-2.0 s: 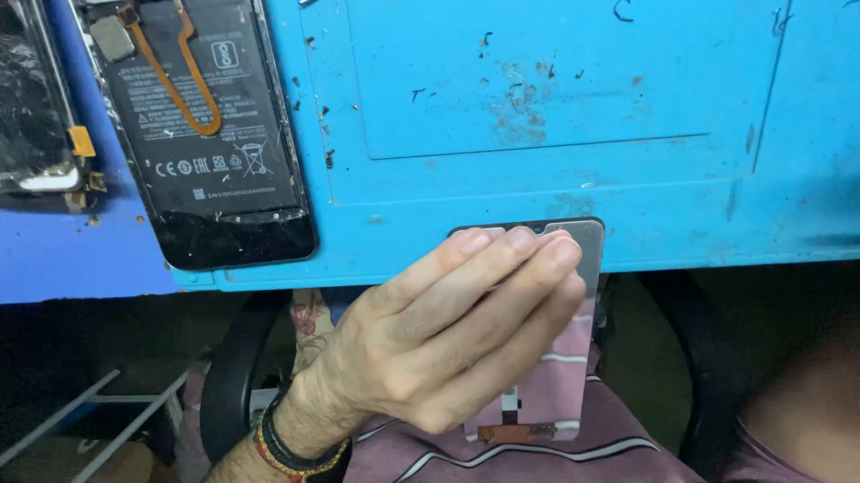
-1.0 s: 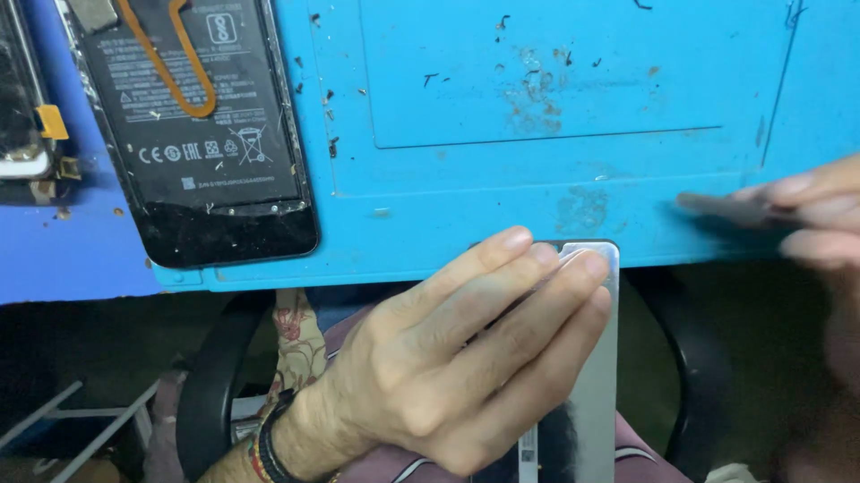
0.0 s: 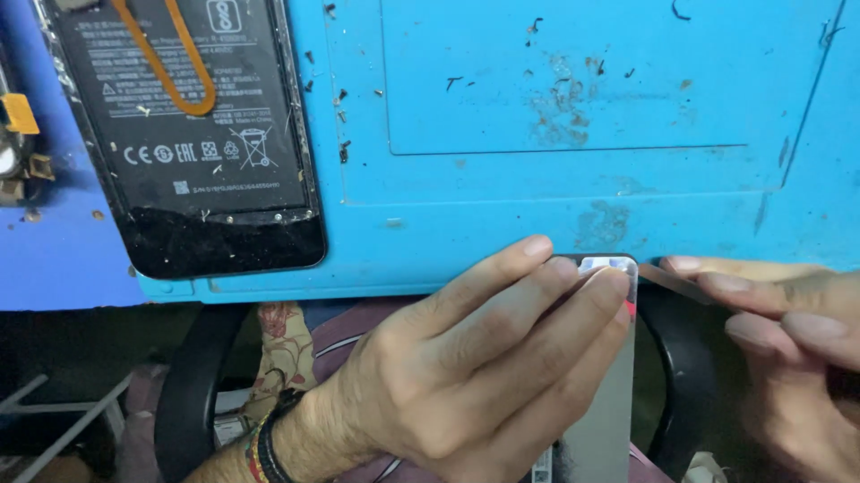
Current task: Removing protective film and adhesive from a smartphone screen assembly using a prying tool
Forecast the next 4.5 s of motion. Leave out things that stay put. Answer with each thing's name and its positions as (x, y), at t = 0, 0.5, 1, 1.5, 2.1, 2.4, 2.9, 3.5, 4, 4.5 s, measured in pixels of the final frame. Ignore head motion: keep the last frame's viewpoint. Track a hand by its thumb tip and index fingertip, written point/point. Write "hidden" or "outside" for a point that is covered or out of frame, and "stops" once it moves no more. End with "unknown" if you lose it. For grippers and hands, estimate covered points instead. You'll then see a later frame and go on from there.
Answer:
smartphone screen assembly: (567, 382) (583, 388) (623, 389) (643, 279) (611, 253) (597, 243) (592, 235) (599, 243) stops
metal blade prying tool: (705, 294) (705, 295) (767, 260) (815, 232) (802, 240) (815, 194) (783, 162) (782, 162) (783, 164) (778, 149)
left hand: (600, 361)/(624, 323) (603, 368)/(635, 315) (704, 341)/(639, 328) (722, 235)/(704, 174) (608, 282)/(612, 220) (694, 252)/(748, 173) (677, 220)/(702, 163) (684, 201)/(681, 124) (682, 209)/(682, 125) (678, 213)/(681, 131)
right hand: (801, 323)/(703, 284) (714, 374)/(745, 318) (825, 255)/(794, 264) (841, 252)/outside outside/(817, 249) (842, 208)/outside (823, 150)/(815, 157) (826, 158)/outside (829, 161)/outside (818, 145)/(822, 160)

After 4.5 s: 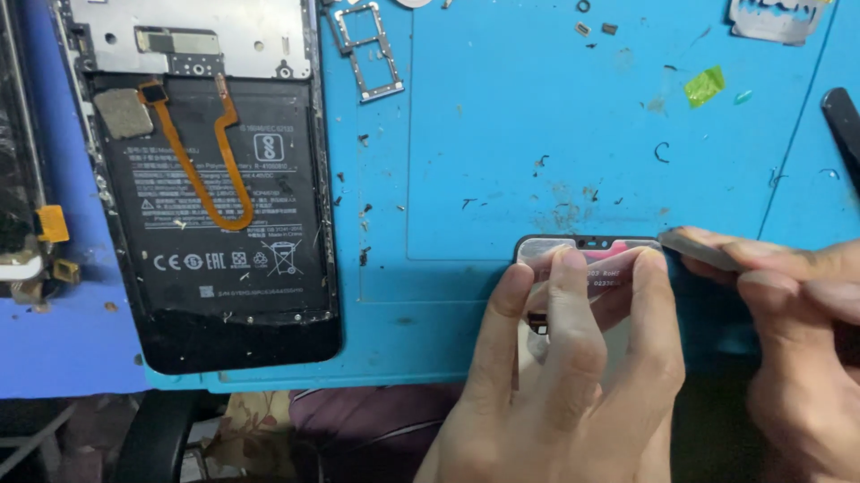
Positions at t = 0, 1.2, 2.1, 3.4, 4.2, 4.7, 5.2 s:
smartphone screen assembly: (591, 354) (595, 362) (599, 360) (596, 366) (604, 367) (605, 371) (602, 364)
metal blade prying tool: (735, 266) (738, 261) (740, 268) (724, 250) (740, 253) (738, 247) (726, 238)
left hand: (657, 330)/(661, 265) (664, 328)/(670, 265) (676, 338)/(680, 273) (670, 348)/(668, 277) (671, 336)/(675, 277) stops
right hand: (767, 268)/(770, 280) (756, 253)/(755, 263) (748, 247)/(748, 284) (734, 235)/(761, 262) (744, 235)/(709, 256) (746, 227)/(711, 239) (737, 218)/(718, 212)

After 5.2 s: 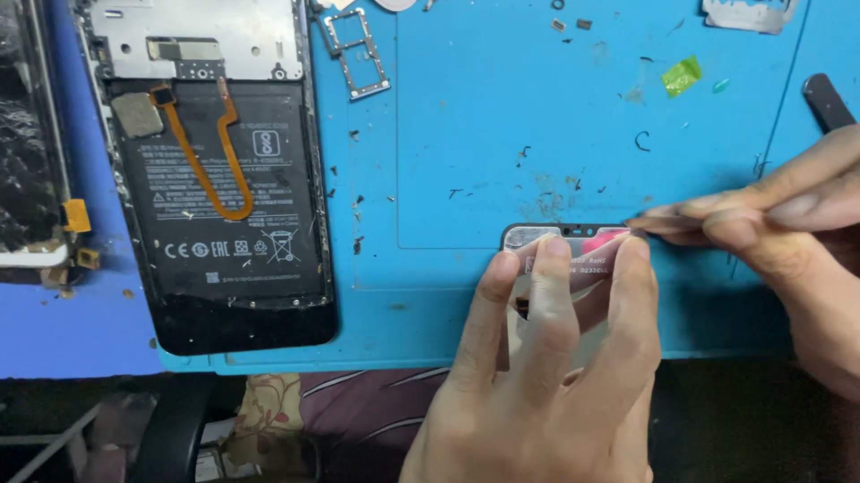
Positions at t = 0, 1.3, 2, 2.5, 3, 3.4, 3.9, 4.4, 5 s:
metal blade prying tool: (704, 225) (691, 231) (708, 238) (711, 240) (716, 239) (709, 236) (706, 235) (698, 231) (713, 235)
left hand: (640, 317)/(648, 260) (627, 364)/(641, 269) (632, 365)/(648, 270) (642, 367)/(651, 277) (627, 369)/(648, 261) (632, 350)/(646, 258) (626, 341)/(647, 259) (633, 337)/(647, 262) (634, 362)/(648, 260)
right hand: (713, 205)/(697, 201) (701, 212)/(686, 231) (714, 217)/(700, 234) (705, 217)/(736, 255) (730, 213)/(767, 230) (715, 207)/(710, 242) (712, 207)/(684, 226) (704, 212)/(696, 243) (713, 208)/(739, 243)

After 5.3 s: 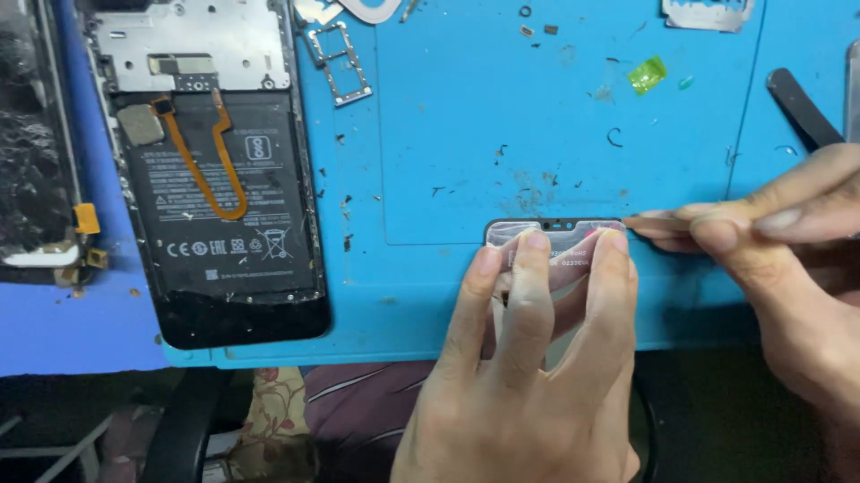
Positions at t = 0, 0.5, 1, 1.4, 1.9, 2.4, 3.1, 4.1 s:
left hand: (597, 339)/(619, 247) (612, 318)/(622, 244) (602, 332)/(619, 251) (601, 339)/(625, 243) (600, 328)/(621, 250) (601, 335)/(621, 248) (603, 344)/(622, 255) (607, 331)/(619, 256)
right hand: (696, 201)/(689, 233) (698, 209)/(698, 224) (694, 204)/(676, 234) (706, 207)/(707, 240) (694, 205)/(735, 240) (706, 208)/(756, 238) (717, 214)/(773, 244) (696, 203)/(736, 249)

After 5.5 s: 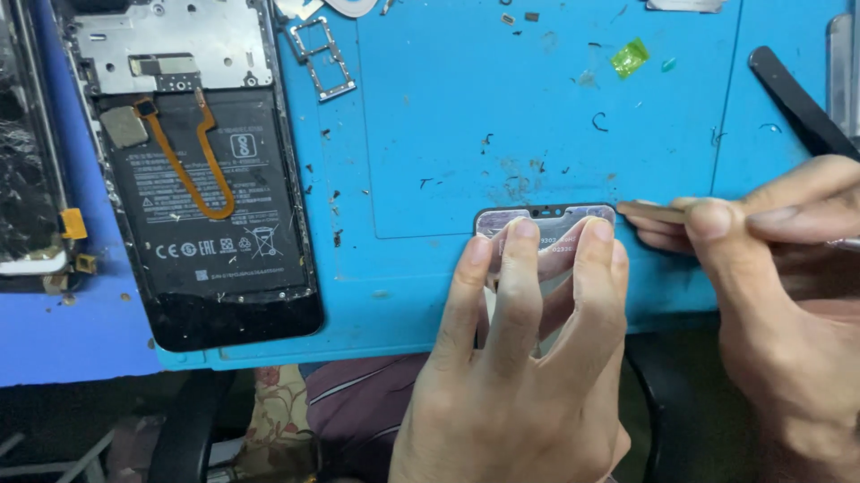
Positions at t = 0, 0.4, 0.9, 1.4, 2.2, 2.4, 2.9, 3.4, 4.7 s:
smartphone screen assembly: (546, 329) (548, 326) (559, 326) (549, 330) (536, 292) (530, 285) (539, 287) (506, 298) (491, 313)
metal blade prying tool: (687, 217) (672, 217) (717, 201) (716, 186) (722, 209) (721, 221) (691, 255) (659, 275) (641, 248)
left hand: (592, 333)/(616, 233) (602, 333)/(614, 238) (614, 352)/(631, 238) (596, 344)/(618, 242) (613, 374)/(605, 261) (631, 311)/(609, 277) (629, 303)/(626, 263) (604, 277)/(611, 258) (609, 295)/(598, 277)
right hand: (695, 190)/(760, 218) (691, 193)/(712, 244) (727, 182)/(790, 198) (736, 167)/(777, 183) (755, 196)/(777, 187) (739, 206)/(704, 214) (692, 289)/(662, 257) (673, 327)/(676, 290) (685, 285)/(629, 254)

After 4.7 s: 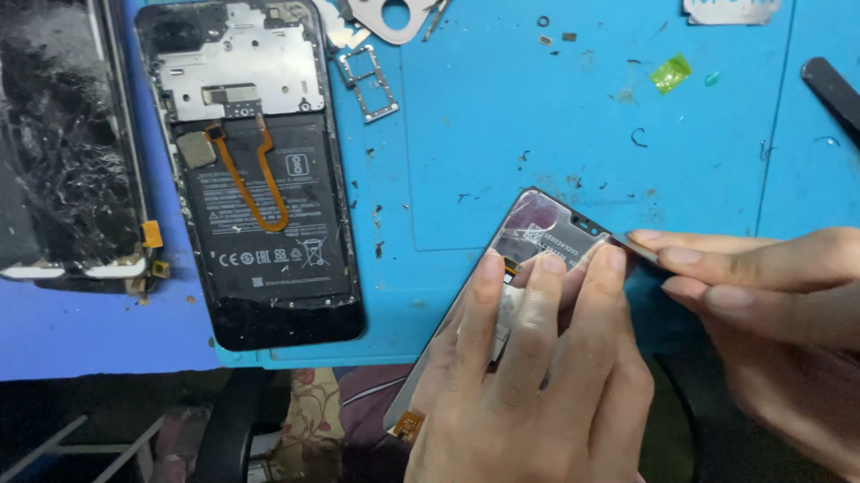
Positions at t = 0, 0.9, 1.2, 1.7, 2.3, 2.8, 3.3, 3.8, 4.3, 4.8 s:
metal blade prying tool: (669, 267) (668, 263) (670, 253) (690, 256) (671, 254) (653, 252) stops
left hand: (626, 324)/(617, 304) (608, 333)/(602, 325) (601, 323)/(590, 262) (602, 331)/(598, 283) (602, 326)/(589, 268) (602, 327)/(595, 300) (612, 326)/(603, 327) (612, 328)/(608, 326) (614, 333)/(608, 326) (605, 335)/(601, 326)
right hand: (715, 307)/(656, 273) (686, 272)/(679, 268) (710, 268)/(682, 247) (755, 285)/(694, 253) (716, 300)/(671, 256) (672, 276)/(652, 241) (699, 294)/(657, 258) (700, 297)/(655, 251) (708, 288)/(659, 250) (695, 280)/(652, 251)

